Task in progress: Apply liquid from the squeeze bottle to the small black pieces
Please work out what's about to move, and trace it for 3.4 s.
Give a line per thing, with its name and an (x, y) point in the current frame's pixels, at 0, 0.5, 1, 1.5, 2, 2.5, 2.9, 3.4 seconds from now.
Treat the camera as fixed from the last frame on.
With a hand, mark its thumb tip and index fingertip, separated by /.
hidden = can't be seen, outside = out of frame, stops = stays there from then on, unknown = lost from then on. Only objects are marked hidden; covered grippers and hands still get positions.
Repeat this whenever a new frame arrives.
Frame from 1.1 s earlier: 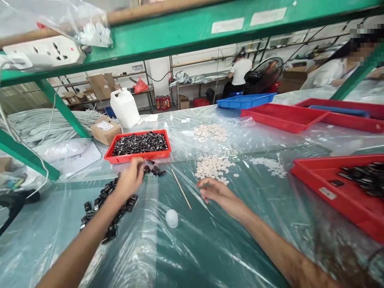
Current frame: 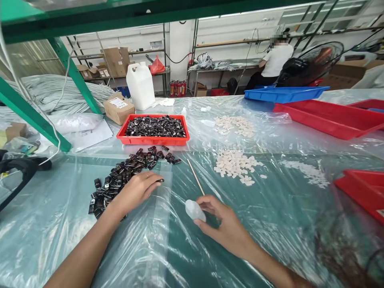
translucent plastic squeeze bottle: (195, 211) (213, 217) (217, 223) (219, 227) (220, 231) (221, 233) (225, 207) (218, 217)
small black plastic piece: (161, 181) (184, 211) (185, 213) (187, 216) (188, 218) (188, 219) (184, 220) (178, 218)
left hand: (160, 186)/(163, 181) (184, 215)/(189, 207) (183, 216)/(189, 208) (184, 220)/(189, 211) (184, 219)/(189, 213) (186, 219)/(191, 216) (187, 227)/(186, 212) (182, 218)/(180, 219)
right hand: (194, 217)/(194, 210) (212, 223)/(206, 209) (218, 227)/(205, 212) (220, 231)/(210, 215) (222, 237)/(209, 222) (222, 240)/(207, 218) (222, 210)/(218, 201) (213, 226)/(211, 208)

